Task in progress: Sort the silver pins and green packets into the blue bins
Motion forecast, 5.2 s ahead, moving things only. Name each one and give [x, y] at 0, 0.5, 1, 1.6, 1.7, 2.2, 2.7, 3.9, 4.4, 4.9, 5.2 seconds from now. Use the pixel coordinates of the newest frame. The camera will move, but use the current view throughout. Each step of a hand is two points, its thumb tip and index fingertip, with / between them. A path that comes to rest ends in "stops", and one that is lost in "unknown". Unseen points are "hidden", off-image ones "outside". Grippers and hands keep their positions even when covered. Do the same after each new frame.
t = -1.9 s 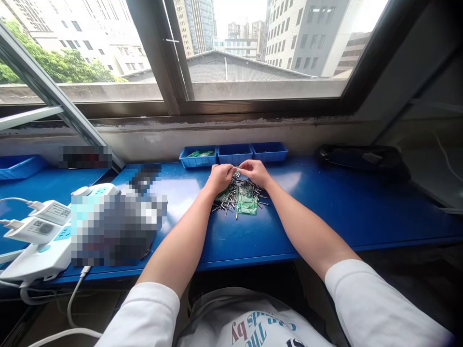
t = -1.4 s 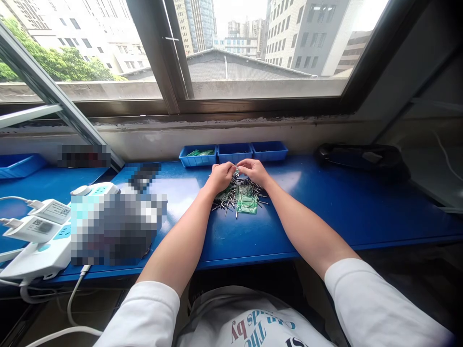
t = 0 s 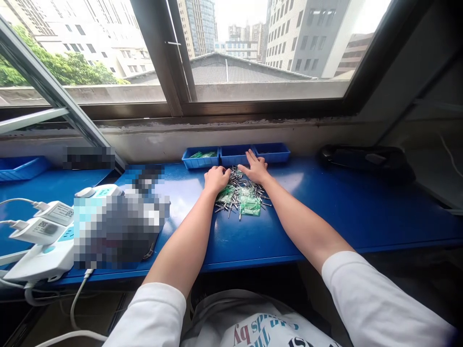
left hand: [230, 169]/[227, 172] [234, 171]/[230, 171] [235, 176]/[231, 171] [236, 176]/[232, 171] [236, 176]/[232, 171] [237, 171]/[238, 169] [237, 171]/[238, 171] [231, 171]/[228, 169] [231, 171]/[228, 170] [228, 163]/[220, 159] [224, 222]/[219, 179]
right hand: [239, 166]/[244, 152] [239, 179]/[239, 172] [240, 180]/[240, 179] [239, 181]/[239, 180] [239, 181]/[239, 180] [240, 171]/[240, 173] [238, 171]/[240, 172] [240, 169]/[244, 153] [240, 168]/[244, 153] [246, 162]/[249, 155] [261, 221]/[255, 178]

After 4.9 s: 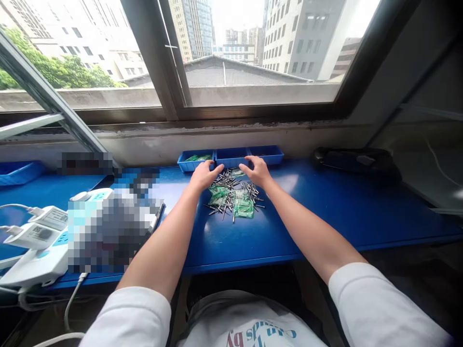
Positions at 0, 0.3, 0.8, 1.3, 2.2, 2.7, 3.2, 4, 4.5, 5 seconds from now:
pile of silver pins: [231, 195] [231, 195] [231, 186] [233, 186] [230, 185] stops
green packet: [244, 208] [244, 208] [233, 184] [236, 179] [238, 180] [240, 181] [234, 170] [234, 164] [197, 156] [194, 160]
green packet: [218, 195] [218, 195] [225, 184] [227, 178] [226, 179] [221, 181] stops
left hand: [222, 166]/[215, 163] [218, 224]/[213, 182] [236, 199]/[226, 174] [237, 183]/[227, 167] [225, 172]/[223, 171] [225, 172]/[222, 169] [233, 174]/[234, 172] [229, 168]/[231, 165] [211, 167]/[200, 154] [216, 171]/[201, 159]
right hand: [239, 165]/[242, 158] [254, 223]/[248, 180] [231, 193]/[233, 173] [237, 169]/[236, 166] [237, 172]/[237, 171] [237, 176]/[239, 177] [234, 168]/[238, 164] [237, 164]/[240, 162] [240, 169]/[239, 168] [240, 170]/[239, 169]

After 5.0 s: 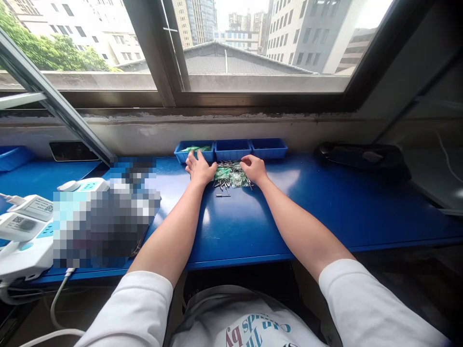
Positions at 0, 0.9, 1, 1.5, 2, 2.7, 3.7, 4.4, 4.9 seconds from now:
green packet: [192, 150] [178, 151] [179, 150] [187, 147] stops
pale green packet: [239, 177] [239, 177] [239, 177] [239, 177] [239, 177] [239, 174] [232, 166] [234, 159] [200, 142]
left hand: [216, 164]/[200, 150] [202, 160]/[184, 147] [201, 159]/[183, 149] [202, 151]/[190, 140] [203, 156]/[186, 148] [211, 160]/[215, 159] [227, 165]/[230, 164] [230, 163]/[231, 161] [208, 153]/[202, 142]
right hand: [241, 163]/[240, 162] [241, 165]/[239, 163] [241, 164]/[239, 163] [241, 165]/[239, 163] [240, 166]/[239, 164] [234, 186]/[234, 174] [234, 166]/[234, 163] [236, 159]/[238, 158] [242, 158]/[244, 154]

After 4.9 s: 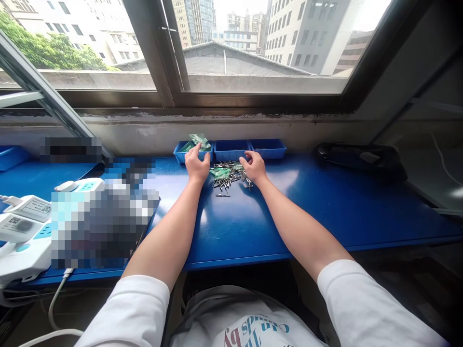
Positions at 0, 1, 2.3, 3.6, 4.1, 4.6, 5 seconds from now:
green packet: [221, 173] [221, 173] [224, 172] [227, 164] [228, 165] [230, 163] [233, 161]
left hand: [207, 154]/[201, 142] [213, 162]/[203, 147] [223, 172]/[218, 169] [225, 158]/[225, 162] [227, 168]/[228, 164] [228, 164]/[227, 161] [230, 165]/[232, 162]
right hand: [241, 158]/[243, 154] [238, 161]/[240, 156] [240, 165]/[238, 167] [232, 168]/[233, 170] [233, 163]/[233, 162] [235, 162]/[235, 161] [238, 157]/[239, 157]

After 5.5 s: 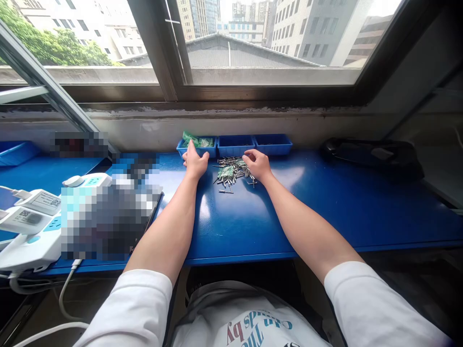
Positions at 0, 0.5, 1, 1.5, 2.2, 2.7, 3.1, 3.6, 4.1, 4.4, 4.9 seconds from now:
green packet: [191, 140] [199, 141] [198, 142] [198, 141] [183, 128] [204, 142] stops
green packet: [226, 172] [226, 172] [226, 172] [226, 172] [226, 172] [226, 172] [226, 172] [228, 170] [228, 169] [228, 162] [235, 159]
left hand: [208, 155]/[194, 138] [212, 160]/[198, 144] [214, 162]/[206, 145] [209, 153]/[206, 148] [183, 133]/[186, 133] [205, 146]/[206, 144] [214, 151]/[213, 145] [231, 164]/[218, 170] [234, 173]/[220, 171] [231, 169]/[221, 163] [235, 163]/[233, 159]

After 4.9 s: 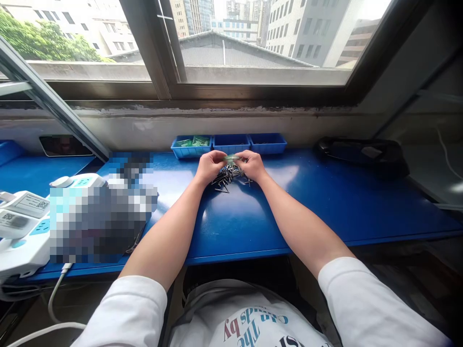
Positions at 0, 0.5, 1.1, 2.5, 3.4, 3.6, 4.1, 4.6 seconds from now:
green packet: [231, 158] [231, 157] [194, 133] [198, 141] stops
green packet: hidden hidden [235, 163] [238, 161] [235, 161] [237, 158] [228, 156] [231, 155]
left hand: [231, 162]/[228, 158] [228, 160]/[227, 157] [202, 144]/[196, 133] [229, 179]/[219, 154] [242, 180]/[230, 156] [240, 175]/[228, 154] [224, 157]/[226, 157] [226, 157]/[225, 149]
right hand: [234, 160]/[231, 158] [234, 159]/[232, 157] [238, 160]/[236, 158] [242, 163]/[240, 155] [238, 160]/[235, 163] [241, 154]/[238, 157] [233, 160]/[232, 159] [237, 153]/[237, 150]

